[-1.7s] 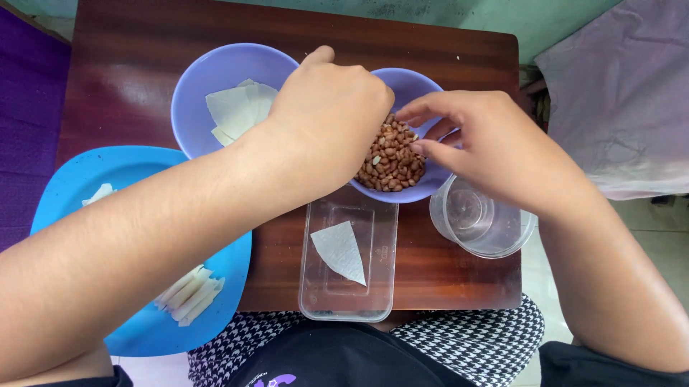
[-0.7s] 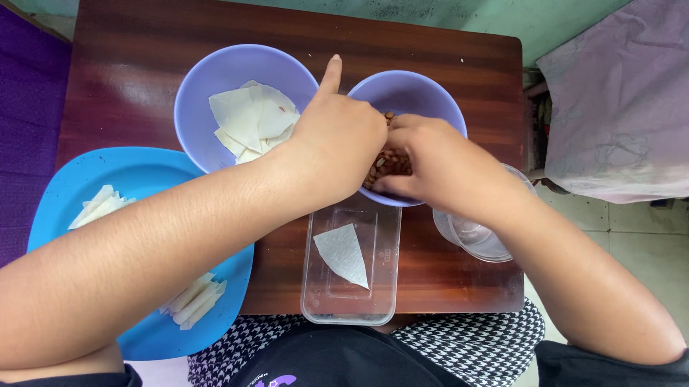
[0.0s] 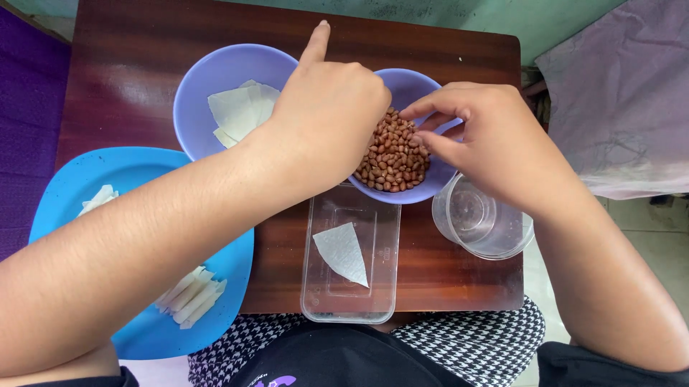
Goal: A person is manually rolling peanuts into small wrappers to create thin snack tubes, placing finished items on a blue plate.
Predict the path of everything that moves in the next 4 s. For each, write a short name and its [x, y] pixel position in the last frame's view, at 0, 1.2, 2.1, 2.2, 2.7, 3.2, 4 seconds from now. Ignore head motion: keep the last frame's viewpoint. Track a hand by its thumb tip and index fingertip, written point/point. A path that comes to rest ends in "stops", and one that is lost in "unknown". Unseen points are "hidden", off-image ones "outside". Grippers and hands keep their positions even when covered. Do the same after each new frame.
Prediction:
left hand: [349, 119]/[351, 133] [355, 140]/[351, 155] [351, 287]/[341, 232] [349, 286]/[340, 230] [333, 265]/[346, 252] [339, 276]/[340, 254] [332, 269]/[341, 245]
right hand: [421, 136]/[404, 120] [381, 171]/[375, 172] [374, 262]/[371, 248] [368, 255]/[365, 242] [354, 265]/[350, 252] [347, 279]/[341, 272] [339, 286]/[332, 277]

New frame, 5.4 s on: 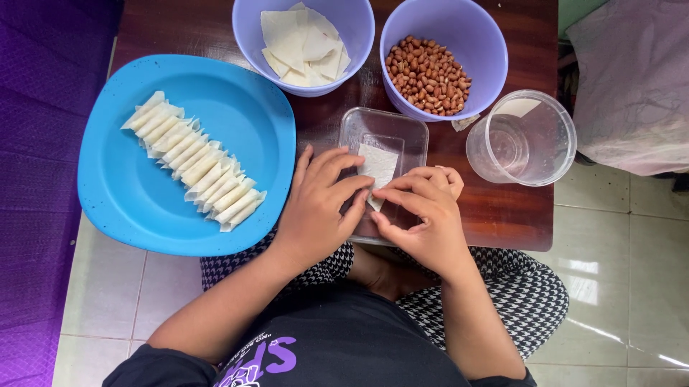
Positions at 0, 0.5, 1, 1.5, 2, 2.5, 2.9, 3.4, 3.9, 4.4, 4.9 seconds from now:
left hand: [367, 193]/[370, 184] [367, 193]/[370, 184] [368, 197]/[371, 190] [370, 199]/[372, 188] [371, 206]/[375, 192] [372, 202]/[376, 187] [372, 203]/[372, 194] [374, 207]/[371, 207] [373, 205]/[368, 204] [369, 207]/[372, 190] [368, 204]/[368, 198]
right hand: [373, 212]/[375, 193] [371, 213]/[373, 196] [373, 209]/[376, 191] [374, 210]/[380, 205] [382, 202]/[381, 193] [378, 198]/[378, 193] [378, 198]/[378, 192] [379, 196]/[376, 192] [375, 211]/[374, 195] [372, 206]/[375, 199] [374, 200]/[375, 196]

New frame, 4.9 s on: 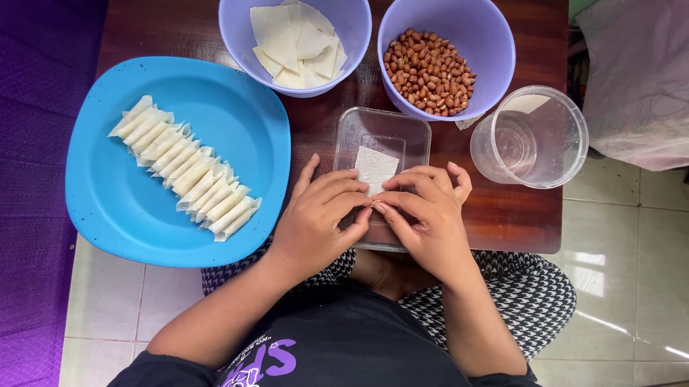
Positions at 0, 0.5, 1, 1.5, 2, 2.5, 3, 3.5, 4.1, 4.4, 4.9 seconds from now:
left hand: [368, 208]/[368, 203] [370, 207]/[364, 203] [372, 207]/[364, 203] [374, 206]/[364, 204] [363, 199]/[366, 193] [368, 209]/[373, 205] [368, 210]/[368, 203] [369, 211]/[368, 200] [369, 203]/[367, 193] [370, 202]/[365, 193] [367, 202]/[367, 182]

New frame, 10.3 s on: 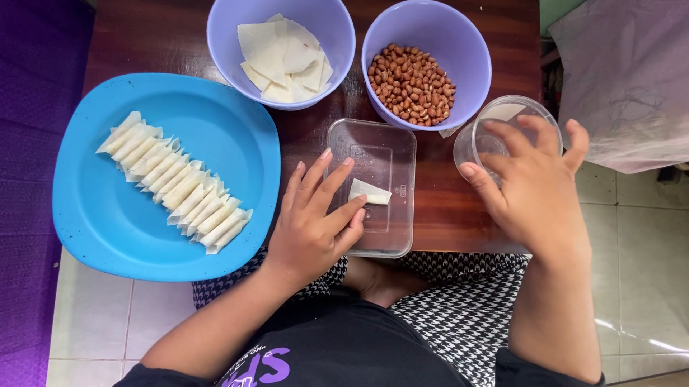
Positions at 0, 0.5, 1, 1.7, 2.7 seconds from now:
white triangular pastry wrapper: [370, 193] [369, 193] [363, 191] [362, 195] [372, 210]
right hand: [463, 165]/[472, 170] [393, 208]/[374, 191] [384, 204]/[370, 196] [367, 214]/[358, 187] [368, 215]/[372, 212]

